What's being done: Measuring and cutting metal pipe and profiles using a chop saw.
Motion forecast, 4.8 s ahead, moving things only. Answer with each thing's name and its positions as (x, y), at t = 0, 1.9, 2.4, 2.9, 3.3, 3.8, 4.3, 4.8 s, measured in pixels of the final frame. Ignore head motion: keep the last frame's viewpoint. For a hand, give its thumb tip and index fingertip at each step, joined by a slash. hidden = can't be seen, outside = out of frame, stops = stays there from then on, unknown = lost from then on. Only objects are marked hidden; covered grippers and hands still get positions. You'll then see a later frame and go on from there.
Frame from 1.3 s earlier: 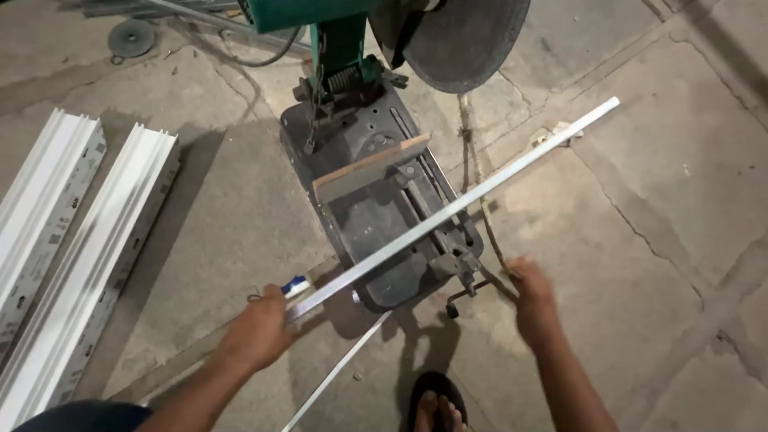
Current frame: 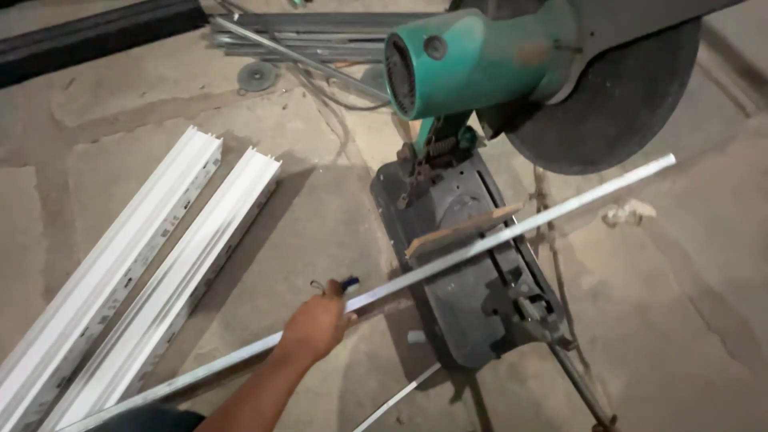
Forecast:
long silver square metal pipe: (374, 295) (248, 374) (148, 408) outside outside outside outside outside
white window frame profile: (168, 288) (168, 288) (168, 288) outside outside outside outside outside
blue and white tape measure: (348, 284) hidden hidden hidden hidden hidden hidden (357, 328)
left hand: (352, 315)/(332, 294) (423, 406)/(430, 395) (214, 297)/(199, 297) outside outside outside outside outside
right hand: (601, 389)/(602, 405) (432, 392)/(420, 335) unknown

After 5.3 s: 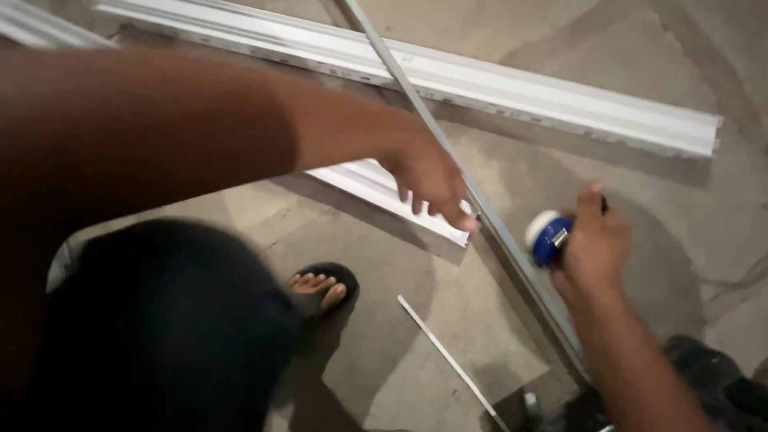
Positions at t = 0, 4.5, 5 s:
blue and white tape measure: (551, 239) (277, 132) (270, 136)
left hand: (468, 228)/(450, 216) (338, 154)/(346, 170) (335, 156)/(343, 175)

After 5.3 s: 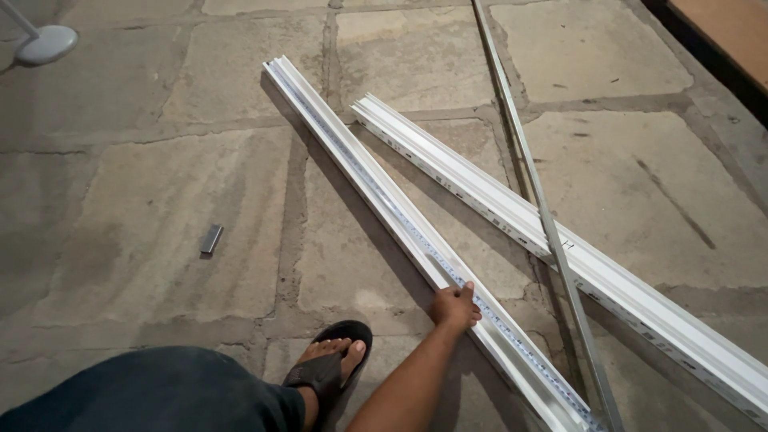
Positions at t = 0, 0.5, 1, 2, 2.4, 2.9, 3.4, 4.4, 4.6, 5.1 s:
blue and white tape measure: (426, 247) (460, 277) (472, 301) (474, 303) (469, 299) (467, 299) (468, 300) (465, 299) (465, 299) (471, 301)
left hand: (472, 282)/(473, 301) (513, 331)/(495, 307) (508, 371)/(509, 349) (533, 382)/(530, 362) (532, 383)/(528, 363) (530, 381)/(524, 362) (528, 380)/(520, 364) (525, 376)/(517, 363) (525, 377)/(517, 364) (527, 370)/(522, 361)

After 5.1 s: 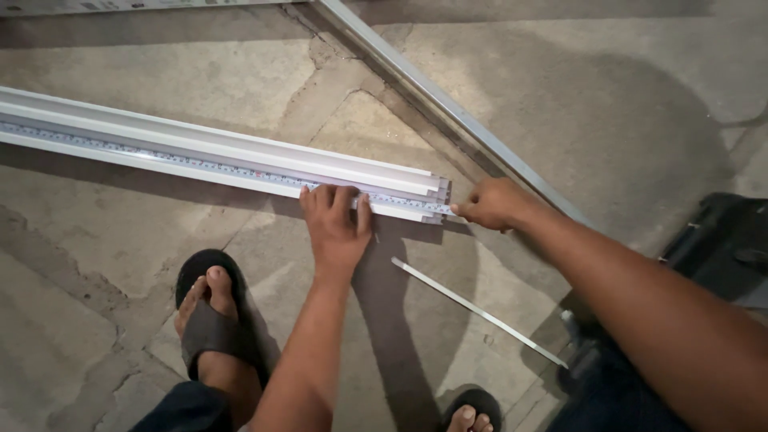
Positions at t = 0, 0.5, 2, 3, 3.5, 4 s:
blue and white tape measure: (264, 176) (265, 181) (259, 177) (255, 176) (255, 176) (359, 181)
left hand: (364, 198)/(356, 193) (360, 197)/(354, 194) (358, 196)/(351, 192) (359, 193)/(352, 190) (354, 196)/(348, 183) (303, 171)/(285, 172)
right hand: (451, 209)/(472, 219) (446, 211)/(469, 219) (436, 209)/(460, 219) (441, 206)/(459, 209) (448, 203)/(458, 205) (432, 198)/(439, 191)

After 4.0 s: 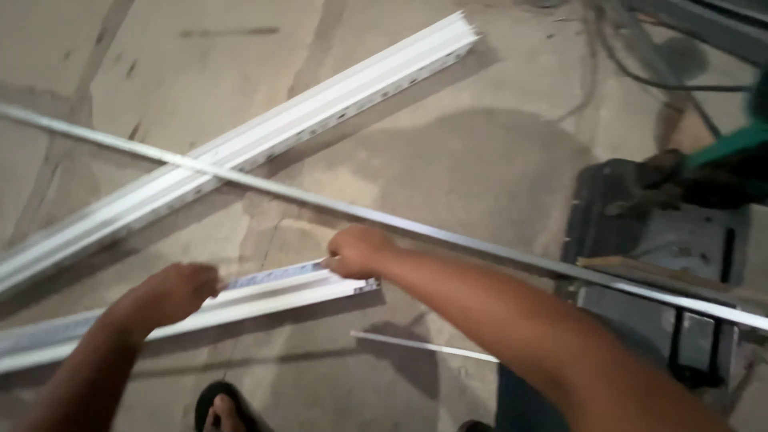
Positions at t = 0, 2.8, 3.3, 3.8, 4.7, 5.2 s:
blue and white tape measure: (266, 277) (66, 327) (3, 324) (26, 181) (416, 336) (582, 393)
left hand: (220, 286)/(209, 293) outside outside outside (437, 271)/(457, 267) (448, 346)/(446, 336)

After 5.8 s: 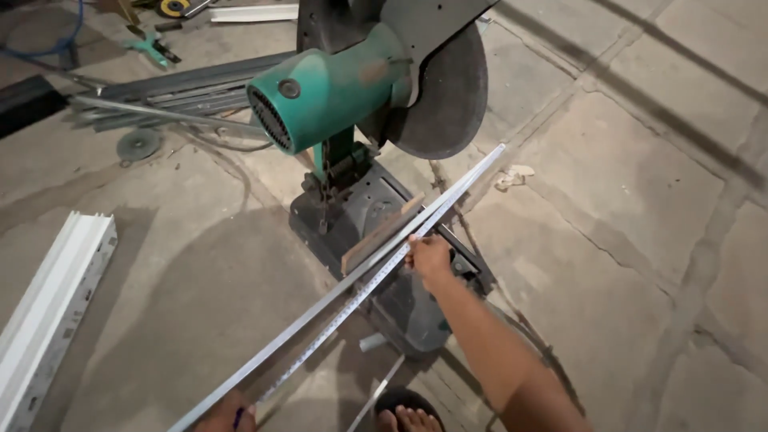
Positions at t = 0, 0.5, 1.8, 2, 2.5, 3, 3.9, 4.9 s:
blue and white tape measure: (360, 296) (352, 295) outside outside outside outside outside outside
left hand: (247, 406)/(245, 398) (254, 393)/(248, 392) outside outside outside outside outside outside
right hand: (409, 236)/(409, 247) (408, 231)/(408, 244) (251, 378)/(242, 361) (257, 372)/(252, 359) (243, 386)/(228, 359) (280, 343)/(276, 329) (290, 347)/(284, 336) (257, 383)/(253, 374)

